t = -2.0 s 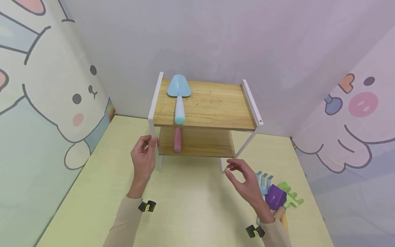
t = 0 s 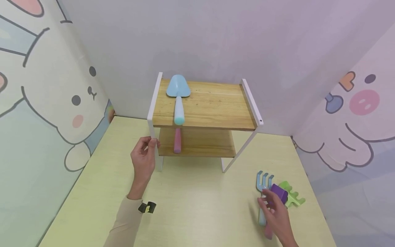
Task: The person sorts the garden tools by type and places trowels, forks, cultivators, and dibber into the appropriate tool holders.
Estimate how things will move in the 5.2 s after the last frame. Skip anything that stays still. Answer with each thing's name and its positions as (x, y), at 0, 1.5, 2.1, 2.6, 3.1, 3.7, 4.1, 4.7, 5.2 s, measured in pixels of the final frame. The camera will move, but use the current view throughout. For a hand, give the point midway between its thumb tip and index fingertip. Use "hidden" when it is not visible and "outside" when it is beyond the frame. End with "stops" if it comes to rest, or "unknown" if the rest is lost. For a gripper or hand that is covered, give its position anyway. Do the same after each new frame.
light blue garden fork: (264, 193) (259, 193) (259, 193) (258, 194) (258, 192) (257, 192) (253, 191) (243, 187) (236, 181)
right hand: (263, 198) (260, 205) (259, 204) (259, 206) (258, 205) (256, 206) (253, 205) (244, 202) (236, 195)

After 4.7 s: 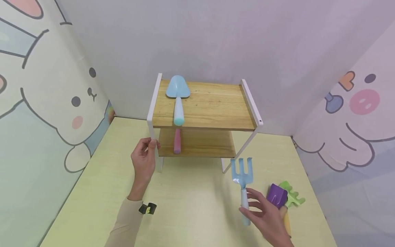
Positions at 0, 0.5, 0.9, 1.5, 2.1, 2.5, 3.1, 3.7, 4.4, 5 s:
light blue garden fork: (243, 187) (235, 182) (230, 175) (223, 165) (218, 153) (214, 148) (210, 140) (205, 137) stops
right hand: (244, 202) (236, 196) (230, 189) (223, 177) (218, 165) (214, 157) (209, 147) (204, 141) (202, 136) (202, 133)

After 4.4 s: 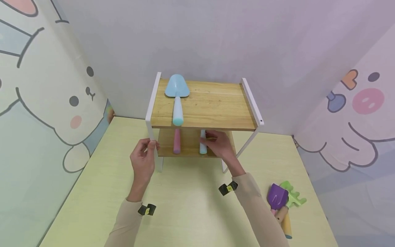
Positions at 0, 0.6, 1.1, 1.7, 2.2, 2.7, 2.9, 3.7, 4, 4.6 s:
right hand: (202, 136) (202, 133) (201, 134) (202, 137) (200, 138) (205, 143) (208, 147) (224, 160) (231, 169) (244, 180)

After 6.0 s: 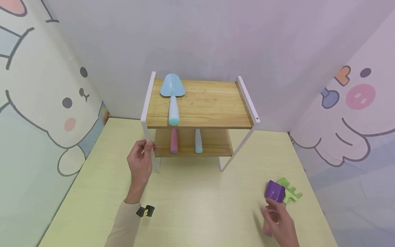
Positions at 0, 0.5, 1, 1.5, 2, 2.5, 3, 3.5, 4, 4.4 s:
purple shovel with pink handle: (275, 195) (272, 202) (271, 203) (270, 203) (270, 203) (271, 197) (270, 188) (265, 178) (261, 171) (254, 167)
right hand: (267, 208) (272, 216) (270, 215) (268, 218) (269, 215) (271, 211) (270, 203) (268, 196) (267, 192) (265, 189)

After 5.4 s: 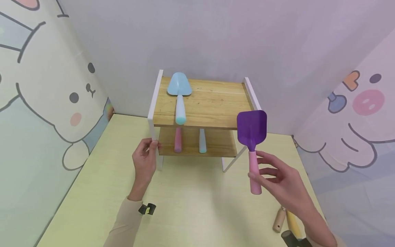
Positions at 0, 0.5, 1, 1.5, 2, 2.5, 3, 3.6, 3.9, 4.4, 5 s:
purple shovel with pink handle: (252, 144) (245, 132) (239, 116) (232, 107) (226, 98) (217, 95) (212, 93) stops
right hand: (254, 167) (249, 153) (242, 137) (235, 125) (227, 113) (218, 105) (213, 103) (209, 103) (210, 101) (221, 109) (233, 121)

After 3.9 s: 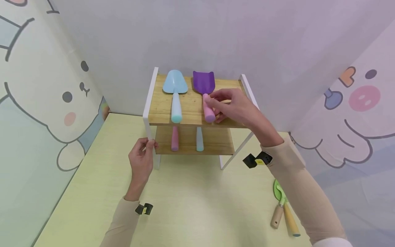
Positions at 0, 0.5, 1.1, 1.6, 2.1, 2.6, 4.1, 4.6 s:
right hand: (207, 99) (218, 107) (230, 119) (237, 133) (241, 146) (245, 157) (264, 184) (273, 193)

